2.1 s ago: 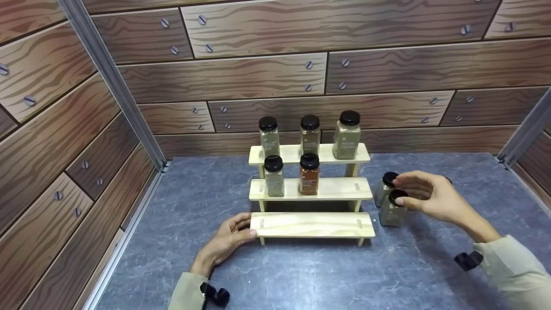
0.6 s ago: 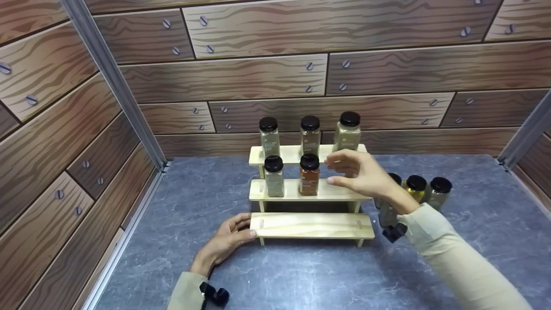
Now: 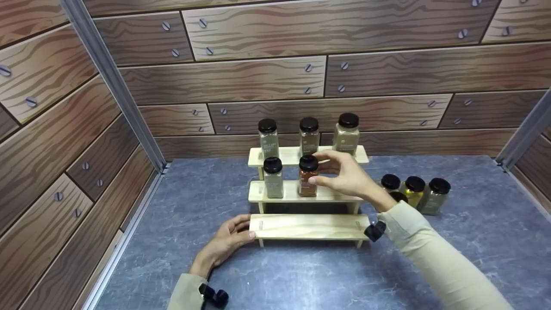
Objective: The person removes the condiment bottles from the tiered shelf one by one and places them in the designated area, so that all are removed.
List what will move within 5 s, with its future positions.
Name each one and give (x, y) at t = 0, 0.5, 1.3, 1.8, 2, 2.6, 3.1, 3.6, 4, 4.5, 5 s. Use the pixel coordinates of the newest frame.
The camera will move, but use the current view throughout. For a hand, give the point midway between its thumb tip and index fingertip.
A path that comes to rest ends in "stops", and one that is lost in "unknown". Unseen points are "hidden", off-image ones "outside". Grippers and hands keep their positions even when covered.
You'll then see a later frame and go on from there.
red spice jar with black lid: (307, 177) (308, 177) (318, 179) (335, 180) (340, 183) (355, 186) (369, 188) (386, 189) (401, 190) (418, 189) (427, 191)
right hand: (317, 174) (312, 174) (321, 178) (338, 179) (344, 181) (358, 184) (372, 184) (389, 186) (405, 186) (422, 185) (432, 186)

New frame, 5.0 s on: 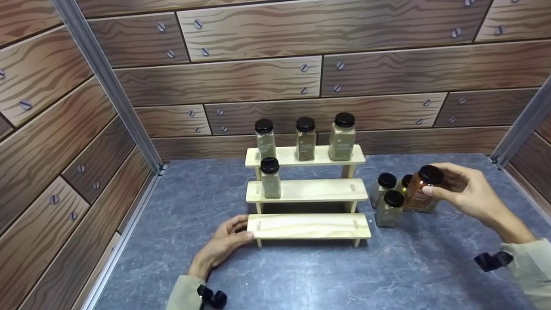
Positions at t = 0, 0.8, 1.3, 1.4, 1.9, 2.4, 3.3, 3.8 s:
red spice jar with black lid: (423, 189) (418, 199) (414, 205) (413, 207) (412, 210) stops
right hand: (428, 184) (422, 196) (417, 202) (417, 203) (416, 208) (416, 208) (420, 193) (378, 185)

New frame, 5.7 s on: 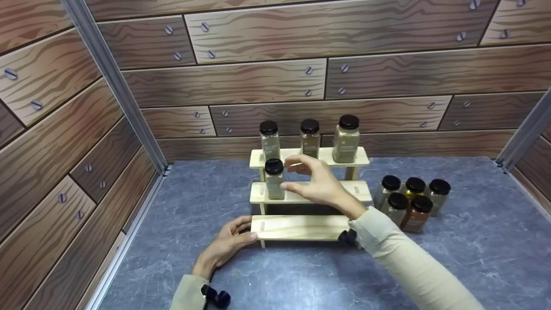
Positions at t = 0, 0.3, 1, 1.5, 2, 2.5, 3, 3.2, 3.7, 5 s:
pale gray-green spice jar with black lid: (275, 179) (275, 179) (275, 179) (279, 181) (296, 181) (323, 182) (349, 186) (360, 185) (389, 186) (447, 191)
right hand: (291, 179) (282, 177) (278, 178) (281, 179) (299, 179) (325, 180) (351, 182) (363, 181) (390, 182) (451, 187)

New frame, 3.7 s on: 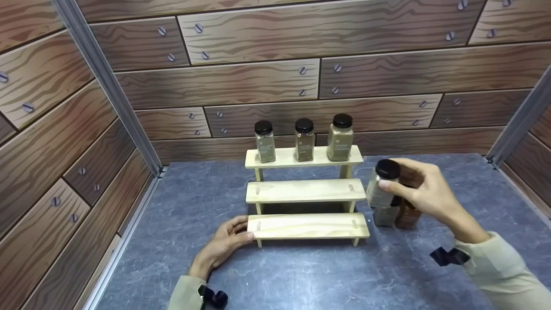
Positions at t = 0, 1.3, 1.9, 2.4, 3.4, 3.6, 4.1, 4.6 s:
pale gray-green spice jar with black lid: (382, 183) (438, 186) (446, 192) (439, 204) (431, 210) (432, 210) (435, 207) (435, 207)
right hand: (384, 179) (443, 183) (449, 190) (442, 200) (437, 208) (436, 208) (441, 199) (424, 179)

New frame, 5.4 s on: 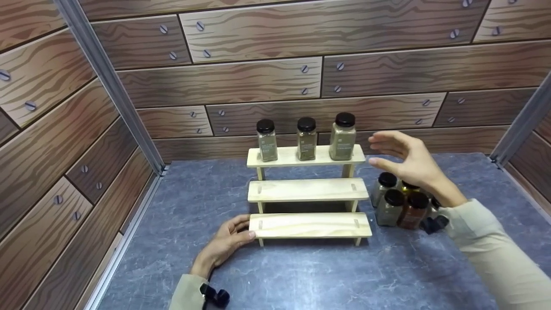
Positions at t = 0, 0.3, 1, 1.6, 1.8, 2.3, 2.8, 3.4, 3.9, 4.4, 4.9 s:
large beige spice jar with black lid: (343, 137) (343, 137) (343, 137) (342, 136) (343, 137) (348, 142) (361, 156) (380, 175) (393, 195) (403, 208) (401, 224)
right hand: (376, 153) (365, 145) (348, 137) (347, 136) (347, 136) (352, 141) (365, 155) (383, 172) (397, 192) (406, 207) (407, 221)

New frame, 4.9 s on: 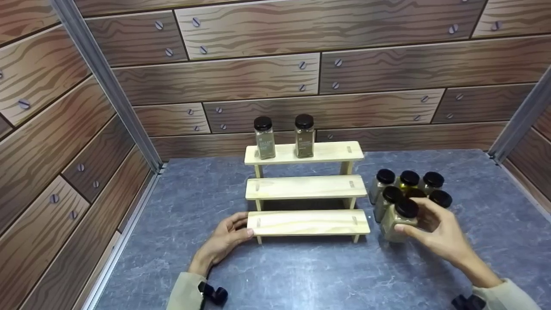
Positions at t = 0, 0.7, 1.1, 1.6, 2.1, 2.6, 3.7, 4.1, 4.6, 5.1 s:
large beige spice jar with black lid: (399, 220) (393, 226) (393, 225) (388, 230) stops
brown spice jar with black lid: (304, 136) (304, 136) (304, 136) (304, 136) (304, 136) (304, 136) (304, 136) (305, 136) (317, 138) (337, 149)
right hand: (405, 218) (400, 224) (400, 224) (403, 216) (387, 188) (353, 166) (313, 135) (311, 136) (323, 139) (343, 150)

